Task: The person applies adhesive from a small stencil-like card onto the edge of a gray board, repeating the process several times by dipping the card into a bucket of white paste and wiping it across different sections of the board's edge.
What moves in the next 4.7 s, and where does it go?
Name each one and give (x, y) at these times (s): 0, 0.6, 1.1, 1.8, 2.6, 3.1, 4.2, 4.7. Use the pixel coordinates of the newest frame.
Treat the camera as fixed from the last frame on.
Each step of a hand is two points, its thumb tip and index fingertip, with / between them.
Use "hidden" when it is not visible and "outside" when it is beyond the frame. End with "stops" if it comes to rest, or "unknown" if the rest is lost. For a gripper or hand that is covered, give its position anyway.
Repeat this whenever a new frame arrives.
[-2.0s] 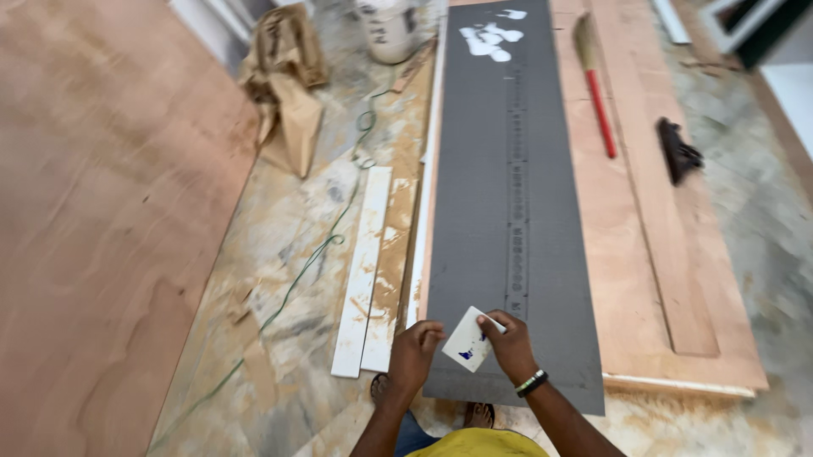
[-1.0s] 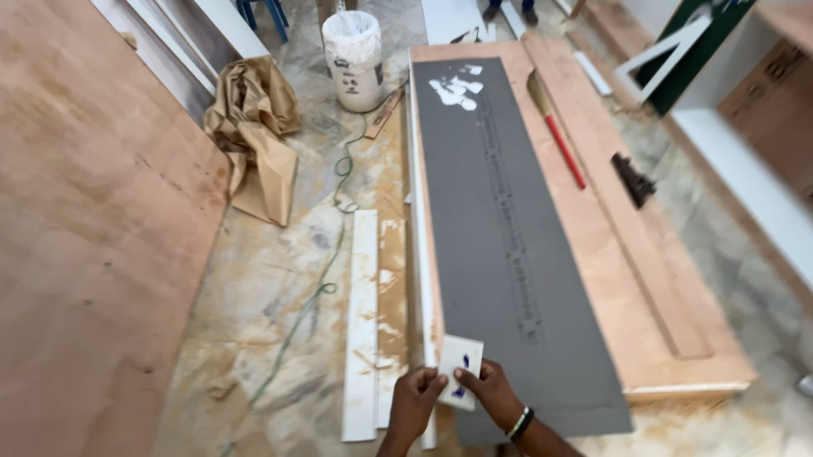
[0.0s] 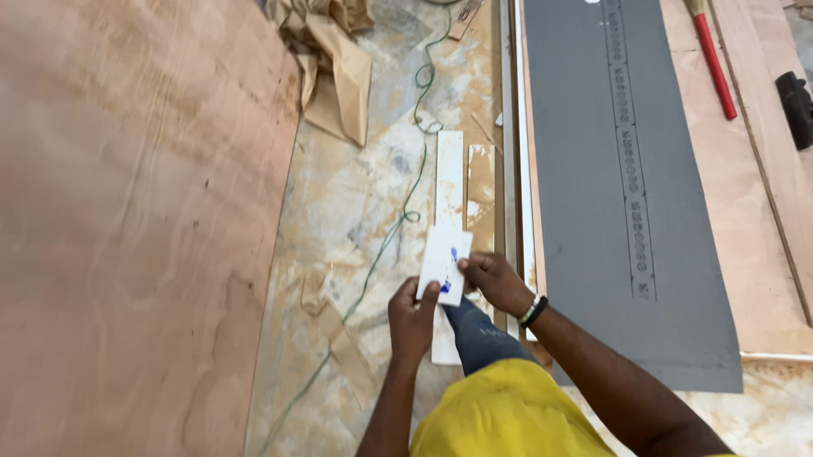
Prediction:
small white card with blue marks: (446, 265) (415, 138) (431, 59) (416, 26) outside outside outside outside
left hand: (435, 282)/(438, 287) (403, 140)/(407, 156) (418, 56)/(416, 67) (407, 11)/(405, 24) outside outside outside outside
right hand: (459, 263)/(459, 281) outside (447, 56)/(446, 74) (430, 21)/(432, 45) outside outside outside outside

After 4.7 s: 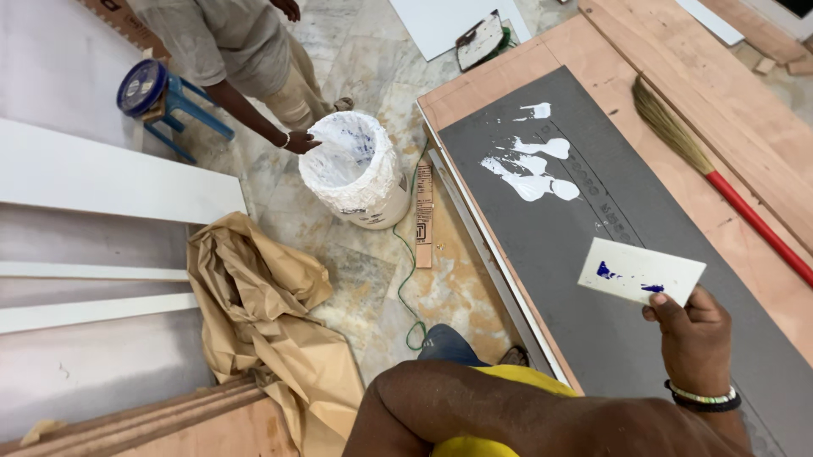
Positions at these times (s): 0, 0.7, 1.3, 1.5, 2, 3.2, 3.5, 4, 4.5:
small white card with blue marks: (642, 273) (565, 301) (562, 307) (558, 301) (547, 307) (543, 314) (532, 299) (497, 272) (517, 282)
left hand: outside (556, 299)/(548, 305) (547, 309)/(541, 311) (539, 300)/(538, 304) (529, 311)/(528, 308) (541, 320)/(530, 317) (528, 299)/(526, 302) (490, 267)/(502, 270) (507, 277)/(508, 281)
right hand: (657, 297)/(656, 291) (586, 294)/(585, 301) (582, 298)/(579, 297) (578, 299)/(576, 297) (559, 311)/(557, 309) (556, 307)/(554, 309) (551, 310)/(545, 310) (533, 306)/(529, 316) (534, 305)/(528, 302)

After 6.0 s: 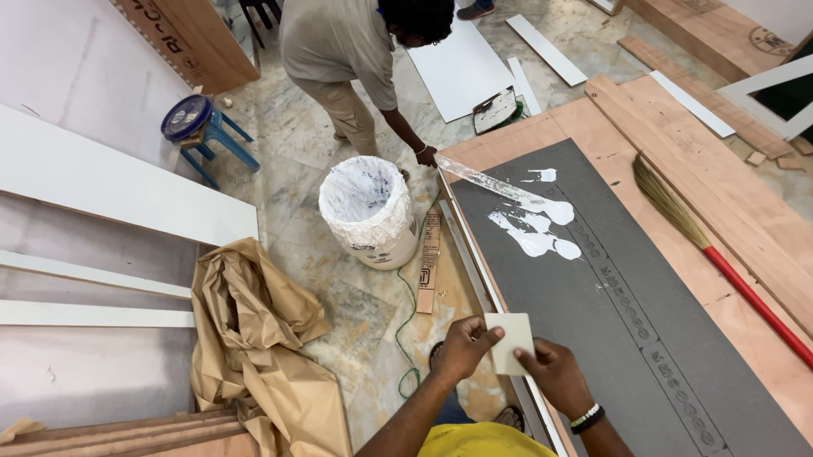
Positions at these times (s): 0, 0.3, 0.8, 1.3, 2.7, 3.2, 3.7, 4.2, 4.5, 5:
small white card with blue marks: (511, 343) (516, 341) (518, 343) (520, 344) (518, 351) (522, 357) (520, 355) stops
left hand: (503, 332)/(500, 333) (504, 333)/(501, 339) (498, 331)/(513, 332) (501, 328)/(505, 336) (504, 334)/(507, 325) (511, 341)/(508, 347) (507, 344)/(501, 353) (511, 361)/(500, 367) (511, 375)/(498, 376) (506, 357)/(496, 363)
right hand: (519, 347)/(520, 352) (519, 340)/(514, 333) (523, 340)/(510, 340) (525, 340)/(515, 341) (515, 352)/(513, 354) (519, 347)/(516, 350) stops

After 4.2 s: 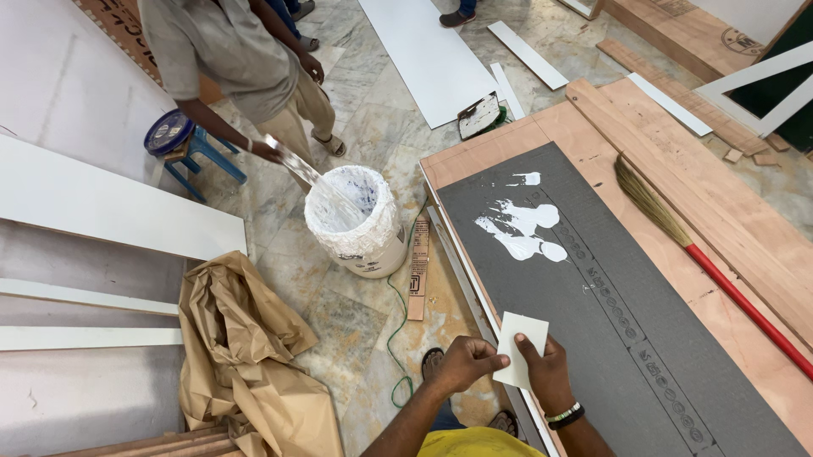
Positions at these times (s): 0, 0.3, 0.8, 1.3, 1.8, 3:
left hand: (507, 361)/(496, 368) (507, 375)/(495, 377) (502, 358)/(492, 364) (497, 348)/(494, 345) (501, 352)/(488, 358) (498, 346)/(494, 343)

